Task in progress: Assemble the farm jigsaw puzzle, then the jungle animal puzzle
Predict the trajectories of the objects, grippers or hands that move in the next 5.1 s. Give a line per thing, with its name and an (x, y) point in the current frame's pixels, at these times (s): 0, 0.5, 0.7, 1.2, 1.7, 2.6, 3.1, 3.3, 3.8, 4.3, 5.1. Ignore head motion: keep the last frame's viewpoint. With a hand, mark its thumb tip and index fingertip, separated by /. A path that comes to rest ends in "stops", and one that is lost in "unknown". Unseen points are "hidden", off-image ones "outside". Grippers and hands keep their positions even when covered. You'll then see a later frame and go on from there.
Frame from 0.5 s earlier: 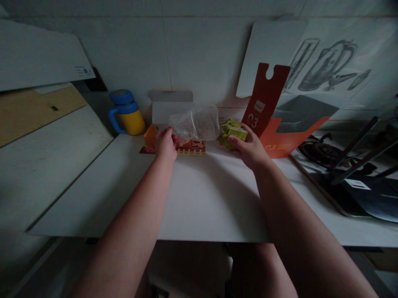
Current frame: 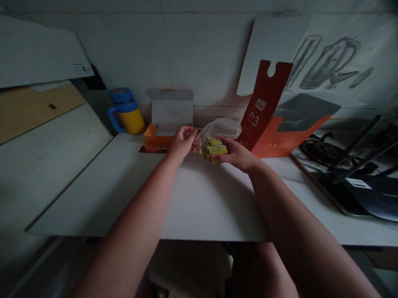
stack of puzzle pieces: (214, 149) (213, 151) (207, 156) (203, 163) (196, 155) (199, 163) (198, 165) (197, 164) stops
left hand: (199, 130)/(195, 131) (200, 128)/(197, 131) (195, 125)/(194, 130) (196, 126)/(196, 133) (206, 168)/(199, 147) (205, 179)/(203, 150) (205, 172)/(202, 151) (204, 171)/(202, 150) (201, 172)/(200, 151) stops
right hand: (213, 158)/(210, 142) (210, 163)/(210, 144) (207, 167)/(201, 148) (206, 175)/(197, 155) (200, 162)/(195, 147) (226, 132)/(234, 146) (210, 149)/(208, 146) (203, 160)/(201, 147) (201, 166)/(200, 150) (202, 172)/(197, 152) (205, 170)/(199, 154)

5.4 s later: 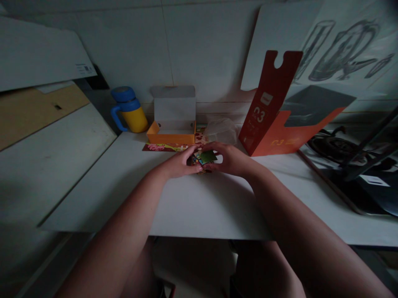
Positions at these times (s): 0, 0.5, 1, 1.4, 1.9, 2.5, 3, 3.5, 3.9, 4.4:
green puzzle piece: (208, 156) (224, 154) (225, 163) (222, 161) (239, 164) (236, 165) stops
right hand: (206, 167)/(201, 152) (219, 165)/(216, 150) (230, 169)/(225, 157) (225, 169)/(220, 159) (248, 170)/(238, 161) (242, 172)/(232, 163) (238, 172)/(228, 164) (240, 168)/(232, 164) (227, 152)/(226, 151) (210, 158)/(214, 157)

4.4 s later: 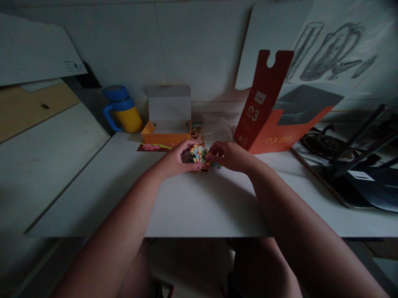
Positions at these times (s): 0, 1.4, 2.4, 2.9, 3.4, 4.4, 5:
stack of puzzle pieces: (198, 161) (199, 162) (200, 162) (200, 162) (200, 163) (190, 160) (179, 157)
red, yellow and green puzzle piece: (203, 154) (236, 173) stops
light blue puzzle piece: hidden (202, 158) (202, 158) (202, 158) (202, 158) (192, 155) (178, 156)
left hand: (201, 167)/(199, 147) (200, 169)/(200, 148) (200, 169)/(200, 149) (201, 170)/(200, 149) (204, 177)/(203, 143) (193, 172)/(194, 147) (189, 166)/(185, 150)
right hand: (206, 158)/(210, 156) (234, 165)/(232, 162) (236, 173)/(250, 175) (236, 170)/(247, 172) unknown

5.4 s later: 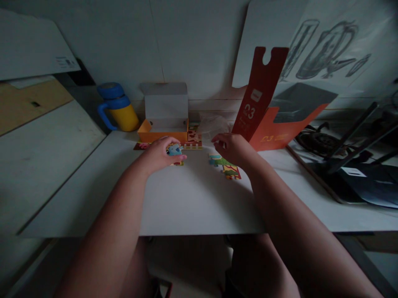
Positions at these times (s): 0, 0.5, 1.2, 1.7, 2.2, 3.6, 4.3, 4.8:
light blue puzzle piece: (175, 150) (190, 148) (215, 169) (217, 169) (215, 171) stops
blue puzzle piece with yellow edge: hidden hidden (173, 154) (173, 154) (173, 154) (174, 152) (196, 161) (203, 150)
left hand: (185, 156)/(180, 145) (189, 139)/(183, 141) (206, 169)/(202, 170) (197, 152)/(195, 156) (179, 140)/(177, 143) (186, 160)/(178, 149) (201, 152)/(191, 154) (198, 151)/(194, 156)
right hand: (217, 145)/(212, 143) (197, 155)/(195, 155) (215, 161)/(216, 165) (221, 167)/(221, 168) (218, 168)/(217, 168) (216, 164)/(217, 163) (206, 167)/(206, 166) (201, 152)/(207, 156)

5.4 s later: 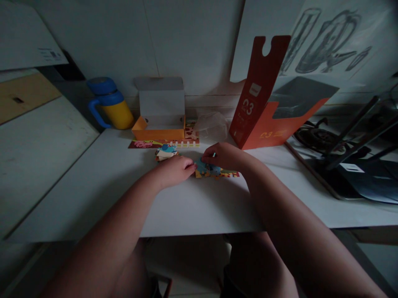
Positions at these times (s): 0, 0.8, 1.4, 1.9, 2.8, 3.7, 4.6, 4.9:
blue and cream puzzle piece: (167, 151) (167, 151) (167, 151) (167, 151) (167, 151) (171, 150) (170, 148) (161, 136)
left hand: (197, 167)/(189, 176) (197, 166)/(191, 169) (200, 178)/(197, 167) (199, 176)/(196, 166) (201, 176)/(198, 167) (181, 161)/(172, 147) (181, 154)/(172, 144) (174, 134)/(164, 134)
right hand: (204, 160)/(204, 163) (205, 164)/(204, 163) (208, 163)/(205, 162) (209, 169)/(205, 164) (210, 166)/(205, 165) (208, 165)/(205, 165) (206, 164)/(205, 164) (204, 163)/(203, 162)

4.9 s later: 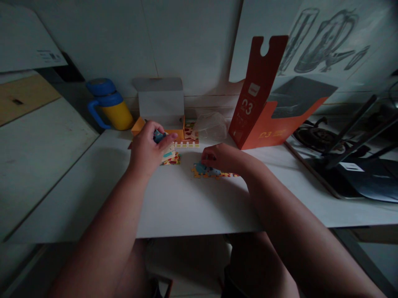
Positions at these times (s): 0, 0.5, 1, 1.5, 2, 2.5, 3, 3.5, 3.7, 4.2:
blue and cream puzzle piece: (160, 137) (188, 144) (197, 157) stops
cream, teal and pink puzzle piece: (169, 153) (168, 152) (167, 150) (166, 149) (167, 152) (168, 151) (170, 139) (193, 146) (193, 147) (198, 147)
left hand: (173, 134)/(163, 135) (191, 140)/(185, 140) (170, 138)/(164, 130) (176, 150)/(164, 143) (174, 161)/(168, 148) (175, 161)/(167, 150) (181, 143)/(168, 131) (187, 144)/(183, 143) (193, 154)/(189, 144) (186, 157)/(183, 143)
right hand: (204, 164)/(203, 163) (195, 144)/(200, 148) (203, 150)/(202, 151) (204, 155)/(202, 151) (206, 146)/(205, 147) (204, 148)/(204, 149) (199, 150)/(198, 150) (194, 143)/(200, 148) (195, 141)/(198, 144) (201, 144)/(197, 141)

